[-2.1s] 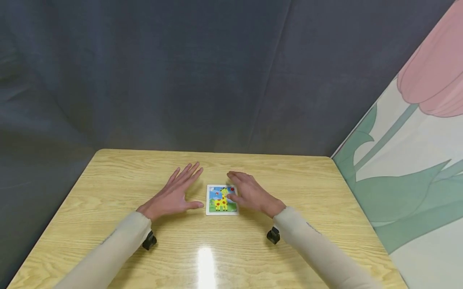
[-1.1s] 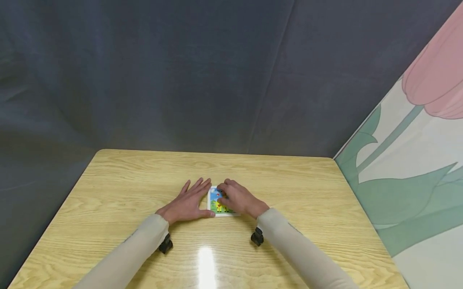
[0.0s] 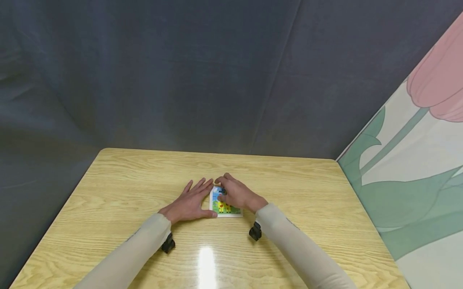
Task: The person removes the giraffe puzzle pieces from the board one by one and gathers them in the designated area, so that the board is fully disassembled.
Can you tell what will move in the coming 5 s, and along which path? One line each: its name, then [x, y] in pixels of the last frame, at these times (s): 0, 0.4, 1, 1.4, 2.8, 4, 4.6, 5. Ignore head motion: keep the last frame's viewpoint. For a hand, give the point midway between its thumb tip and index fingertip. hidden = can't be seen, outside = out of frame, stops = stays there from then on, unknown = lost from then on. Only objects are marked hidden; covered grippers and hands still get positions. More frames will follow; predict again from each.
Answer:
blue sky puzzle piece with white cloud: [217, 191] [217, 191] [244, 187] [256, 187] hidden [257, 187] stops
right hand: [221, 191] [221, 191] [249, 184] [261, 185] [249, 188] [230, 196] stops

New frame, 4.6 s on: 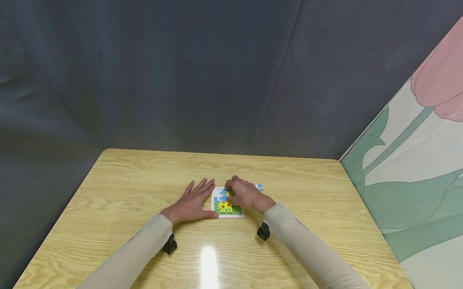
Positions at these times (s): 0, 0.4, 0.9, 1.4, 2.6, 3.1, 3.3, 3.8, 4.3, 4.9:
giraffe head puzzle piece: [227, 193] [227, 193] [227, 192] [229, 192] [265, 186] [272, 188] stops
right hand: [231, 196] [231, 196] [230, 195] [232, 195] [272, 185] [278, 188] [278, 188] [276, 187] [258, 188] [240, 194]

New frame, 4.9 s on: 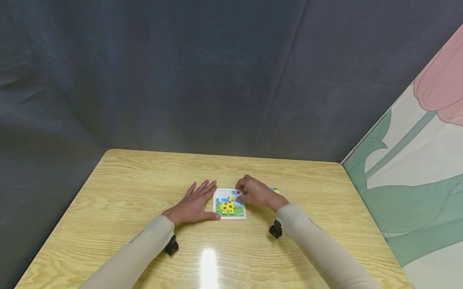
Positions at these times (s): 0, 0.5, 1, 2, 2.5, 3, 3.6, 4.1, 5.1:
blue puzzle piece with red sun: [237, 193] [236, 193] [249, 189] [288, 191] stops
right hand: [242, 196] [242, 193] [255, 186] [294, 188] [292, 188] [275, 186] [239, 196] [228, 203] [226, 203]

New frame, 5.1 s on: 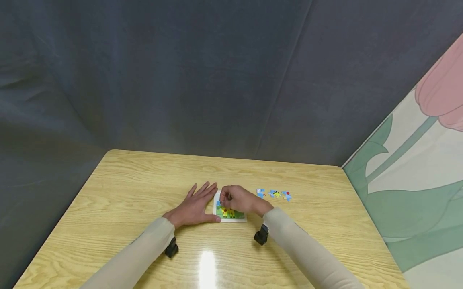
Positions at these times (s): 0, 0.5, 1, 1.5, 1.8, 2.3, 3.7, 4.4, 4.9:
blue-green giraffe tail puzzle piece: [221, 205] [221, 204] [223, 200] [243, 199] [253, 200] [258, 204] hidden hidden hidden
right hand: [226, 205] [225, 205] [228, 196] [248, 196] [259, 199] [264, 203] [232, 206] [232, 207] [233, 203]

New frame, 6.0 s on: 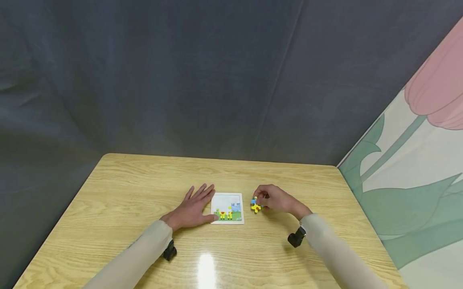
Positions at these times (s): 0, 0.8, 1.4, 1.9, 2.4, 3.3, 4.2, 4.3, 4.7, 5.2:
yellow giraffe body puzzle piece: [255, 205] [273, 209] [274, 209] [274, 211] hidden hidden hidden hidden hidden [275, 211]
light blue puzzle piece with yellow tab: [236, 207] [236, 207] [236, 207] [236, 207] [236, 207] [234, 208] [235, 207] [235, 205] [243, 201] [267, 204]
right hand: [261, 201] [278, 205] [278, 206] [278, 206] [260, 204] [238, 209] [239, 210] [240, 209] [248, 202] [271, 204]

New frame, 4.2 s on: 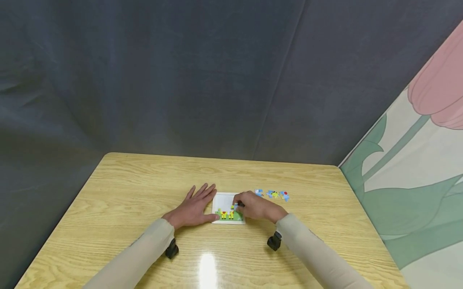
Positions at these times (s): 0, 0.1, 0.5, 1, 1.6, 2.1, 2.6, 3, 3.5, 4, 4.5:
light blue puzzle piece with yellow tab: [236, 206] [237, 205] [244, 201] [268, 204] [287, 206] [289, 209] stops
right hand: [240, 209] [241, 208] [249, 202] [273, 203] [292, 205] [294, 209] [294, 209] [291, 207] [250, 205] [225, 213] [224, 215]

